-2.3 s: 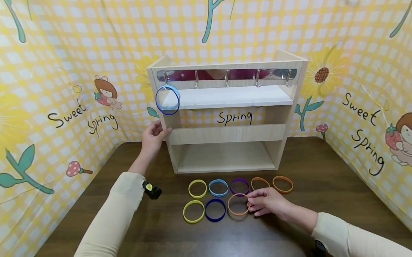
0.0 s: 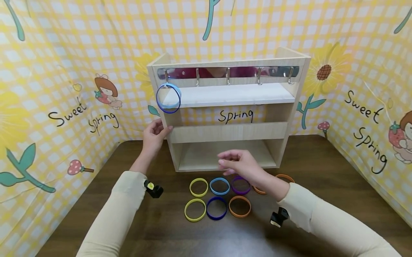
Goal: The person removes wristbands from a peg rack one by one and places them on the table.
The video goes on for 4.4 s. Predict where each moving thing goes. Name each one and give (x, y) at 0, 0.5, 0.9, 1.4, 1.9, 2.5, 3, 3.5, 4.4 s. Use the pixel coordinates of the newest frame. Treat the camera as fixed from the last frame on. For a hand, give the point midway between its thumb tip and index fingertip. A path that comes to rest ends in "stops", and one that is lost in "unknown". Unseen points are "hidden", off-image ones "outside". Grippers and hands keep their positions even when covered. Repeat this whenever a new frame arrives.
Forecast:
dark blue wristband: (169, 99) (169, 99) (169, 99) (169, 99) (168, 99) (168, 97) (167, 95) (167, 93) (208, 132)
right hand: (211, 160) (195, 139) (183, 122) (175, 109) (171, 106) (172, 103) (172, 100) (172, 98) (213, 131)

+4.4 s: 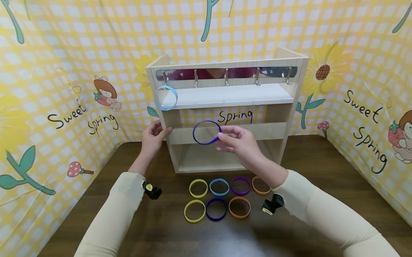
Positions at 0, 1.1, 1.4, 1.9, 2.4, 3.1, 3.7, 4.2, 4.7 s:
dark blue wristband: (207, 133) (256, 179) (264, 188) (267, 201) (267, 206) stops
right hand: (212, 132) (258, 176) (265, 185) (267, 197) (266, 201) (266, 201) (258, 185) (225, 159) (197, 135)

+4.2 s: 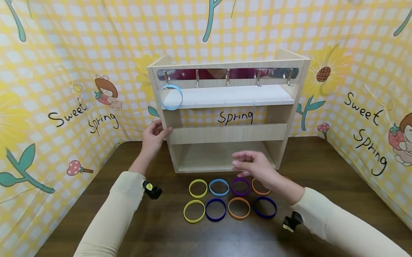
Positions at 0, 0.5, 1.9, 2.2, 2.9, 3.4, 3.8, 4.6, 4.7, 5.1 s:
light blue wristband: (171, 97) (171, 97) (170, 97) (170, 97) (168, 95) (165, 93) (174, 95) (217, 128) (223, 131) (244, 148)
right hand: (226, 159) (197, 135) (171, 103) (171, 104) (172, 98) (170, 95) (180, 97) (222, 125) (227, 129) (246, 145)

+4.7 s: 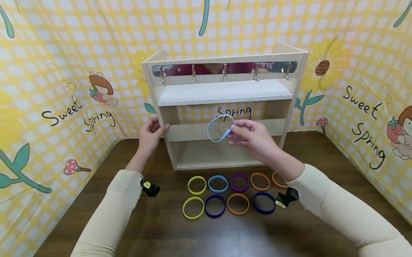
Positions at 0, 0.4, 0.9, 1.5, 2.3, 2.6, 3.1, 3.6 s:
light blue wristband: (221, 128) (242, 144) (264, 162) (283, 178) (289, 198) (291, 201) stops
right hand: (224, 126) (244, 142) (265, 158) (284, 174) (289, 191) (291, 194) stops

